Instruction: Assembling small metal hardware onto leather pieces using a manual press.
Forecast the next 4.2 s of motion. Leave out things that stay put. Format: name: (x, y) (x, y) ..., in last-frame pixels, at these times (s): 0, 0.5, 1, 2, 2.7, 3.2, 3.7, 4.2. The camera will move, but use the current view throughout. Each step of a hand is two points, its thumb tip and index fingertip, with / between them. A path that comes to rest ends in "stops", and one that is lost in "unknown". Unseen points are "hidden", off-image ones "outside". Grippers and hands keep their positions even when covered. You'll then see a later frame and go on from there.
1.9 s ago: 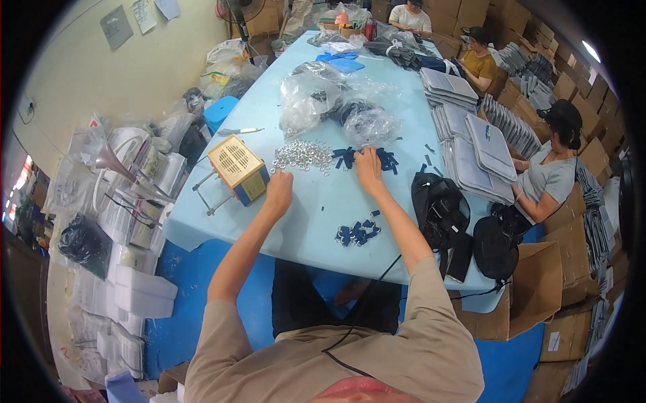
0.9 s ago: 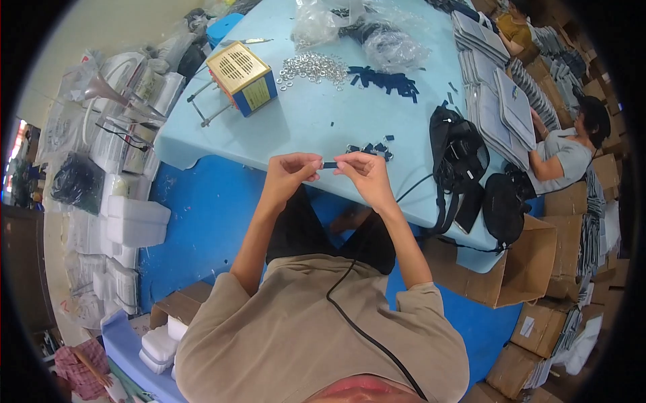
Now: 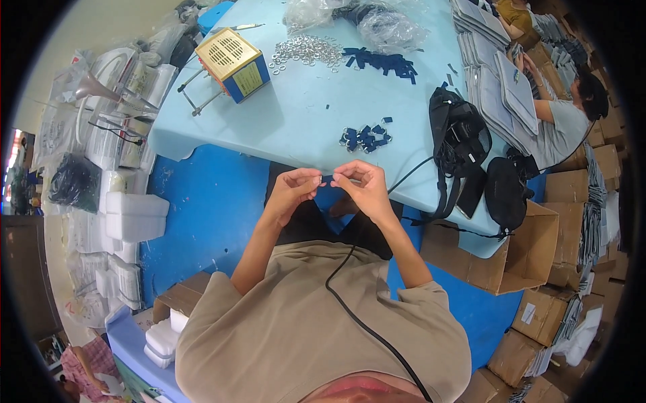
navy strip: (327, 178) (328, 183) (326, 190) (327, 192) (329, 194) (313, 178) (186, 108) (192, 100)
small metal ring: (322, 180) (323, 185) (321, 190) (323, 191) (324, 194) (307, 181) (182, 110) (188, 103)
left hand: (317, 179)/(320, 174) (318, 184)/(319, 180) (319, 193)/(324, 182) (324, 193)/(324, 185) (325, 198)/(323, 190) (308, 183)/(305, 179) (183, 109)/(174, 109) (189, 102)/(180, 101)
right hand: (336, 176)/(335, 174) (337, 184)/(337, 181) (335, 188)/(335, 187) (332, 195)/(333, 188) (333, 200)/(334, 194) (333, 195)/(337, 190) (330, 200)/(330, 197) (329, 203)/(330, 200)

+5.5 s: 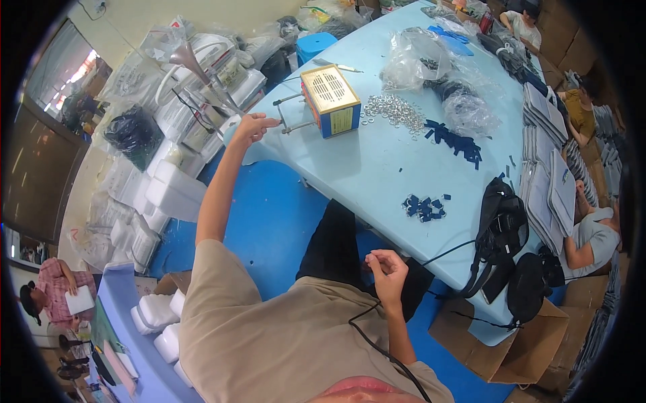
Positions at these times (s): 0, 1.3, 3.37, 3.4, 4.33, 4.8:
navy strip: (281, 121) (405, 221) hidden hidden hidden hidden
small metal ring: (277, 122) (402, 222) hidden hidden hidden hidden
navy strip: hidden hidden (391, 218) (391, 219) (382, 232) (381, 240)
small metal ring: hidden hidden (385, 217) (385, 217) (380, 231) (377, 238)
left hand: (277, 121)/(264, 117) (389, 199)/(390, 186) (381, 214)/(387, 208) (381, 216)/(387, 209) (377, 234)/(379, 226) (377, 242)/(380, 236)
right hand: (371, 256)/(372, 254) (409, 223)/(412, 218) (399, 221)/(397, 215) (398, 221)/(398, 216) (388, 237)/(391, 228) (385, 248)/(387, 240)

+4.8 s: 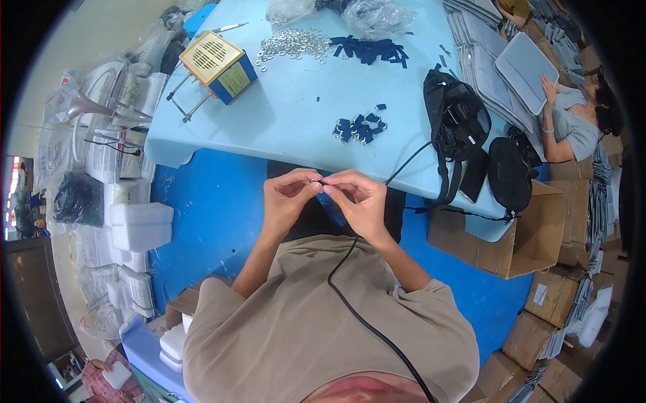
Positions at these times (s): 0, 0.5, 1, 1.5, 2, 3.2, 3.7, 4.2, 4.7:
navy strip: (321, 181) (321, 180) (168, 119) (179, 105) (178, 105) (181, 107) (182, 109) (199, 144) (277, 173)
small metal ring: (316, 181) (315, 180) (165, 123) (175, 108) (175, 108) (178, 110) (179, 112) (194, 147) (267, 173)
left hand: (318, 185)/(319, 178) (317, 185)/(316, 176) (166, 121)/(158, 122) (175, 106)/(170, 109) (175, 106)/(169, 108) (178, 108)/(171, 108) (180, 110)/(172, 110) (194, 148)/(180, 140) (270, 175)/(247, 165)
right hand: (328, 188)/(327, 179) (330, 184)/(332, 178) (337, 186)/(339, 184) (332, 192)/(333, 190) (331, 194)/(333, 191) (330, 195)/(332, 194) (330, 195)/(331, 193) (300, 192)/(299, 189) (287, 180)/(291, 164)

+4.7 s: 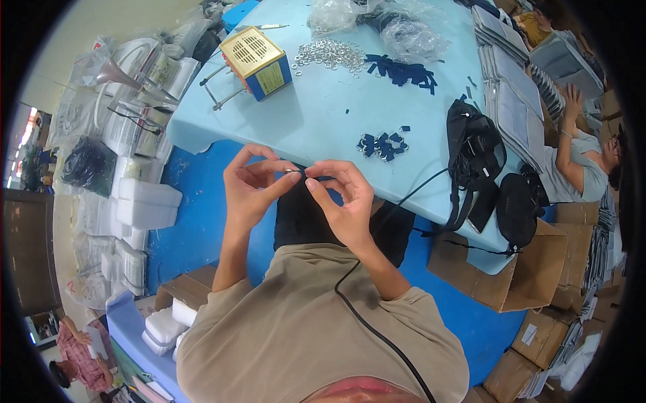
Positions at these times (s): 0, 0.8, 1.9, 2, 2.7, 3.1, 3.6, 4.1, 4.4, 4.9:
navy strip: (302, 173) (336, 171) hidden hidden hidden hidden hidden hidden hidden hidden
small metal ring: (292, 171) (331, 169) hidden hidden hidden hidden hidden hidden hidden hidden
navy strip: hidden hidden hidden hidden hidden hidden hidden (389, 70) (402, 67) (368, 115)
small metal ring: hidden hidden hidden hidden hidden hidden hidden hidden (346, 64) (349, 111)
pile of navy strips: (401, 72) (401, 72) (396, 66) (397, 65) (391, 83) (388, 92) (388, 89) stops
left hand: (294, 174)/(273, 160) (331, 169)/(322, 155) (349, 52)/(326, 39) (351, 51)/(328, 40) (347, 72)/(348, 65) (360, 54)/(356, 45) (362, 70)/(367, 65) (355, 80)/(360, 78) (345, 68)/(348, 63) (346, 112)/(346, 106)
right hand: (310, 182)/(316, 166) (345, 169)/(352, 157) (372, 58)/(410, 58) (375, 58)/(411, 58) (382, 79)/(392, 74) (368, 61)/(376, 51) (378, 74)/(381, 63) (393, 76)/(388, 76) (401, 70)/(401, 64) (373, 121)/(372, 115)

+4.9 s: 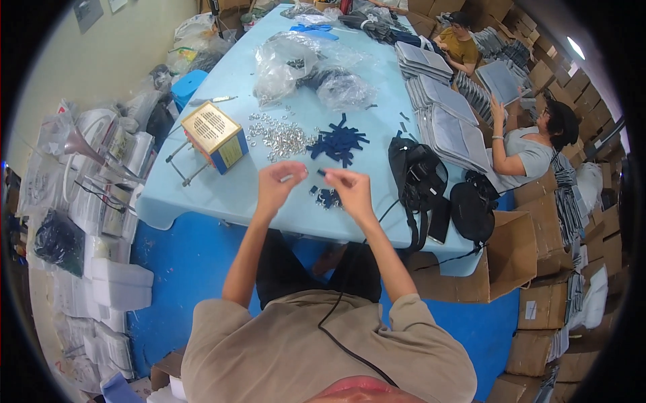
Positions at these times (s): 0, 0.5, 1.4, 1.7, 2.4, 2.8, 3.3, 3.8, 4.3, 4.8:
navy strip: (322, 172) (301, 249) (269, 273) (274, 267) (328, 231) (317, 230) (303, 229) (312, 228) (296, 220) (170, 179)
small metal ring: (305, 172) (297, 250) (266, 274) (272, 268) (324, 231) (314, 232) (300, 230) (309, 229) (292, 222) (168, 181)
left hand: (303, 174)/(302, 168) (293, 247)/(295, 237) (263, 273)/(266, 268) (272, 270)/(275, 264) (325, 234)/(325, 227) (313, 235)/(312, 228) (299, 233)/(297, 224) (309, 233)/(307, 224) (292, 226)/(289, 220) (170, 180)/(162, 182)
right hand: (327, 177)/(325, 172) (308, 246)/(303, 243) (270, 276)/(273, 269) (276, 267)/(277, 263) (332, 233)/(330, 221) (321, 236)/(321, 227) (308, 234)/(308, 223) (317, 231)/(317, 221) (304, 225)/(303, 217) (327, 197)/(326, 194)

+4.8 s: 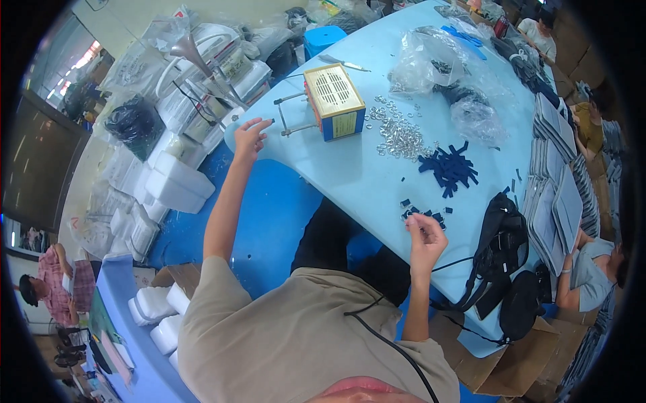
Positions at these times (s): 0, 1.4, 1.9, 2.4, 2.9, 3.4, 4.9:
navy strip: (272, 121) (281, 124) (303, 161) (362, 221) (395, 212) hidden hidden
small metal ring: (268, 122) (277, 125) (298, 159) (355, 216) (392, 212) hidden hidden
left hand: (270, 122)/(262, 120) (279, 123)/(269, 122) (299, 159)/(282, 157) (355, 220)/(337, 216) (378, 191)/(373, 188) (379, 153)/(382, 150) (389, 207)/(391, 202)
right hand: (413, 219)/(414, 215) (396, 230)/(397, 227) (370, 216)/(371, 209) (365, 228)/(371, 217) (403, 213)/(406, 210) (427, 183)/(430, 173) (415, 210)/(416, 205)

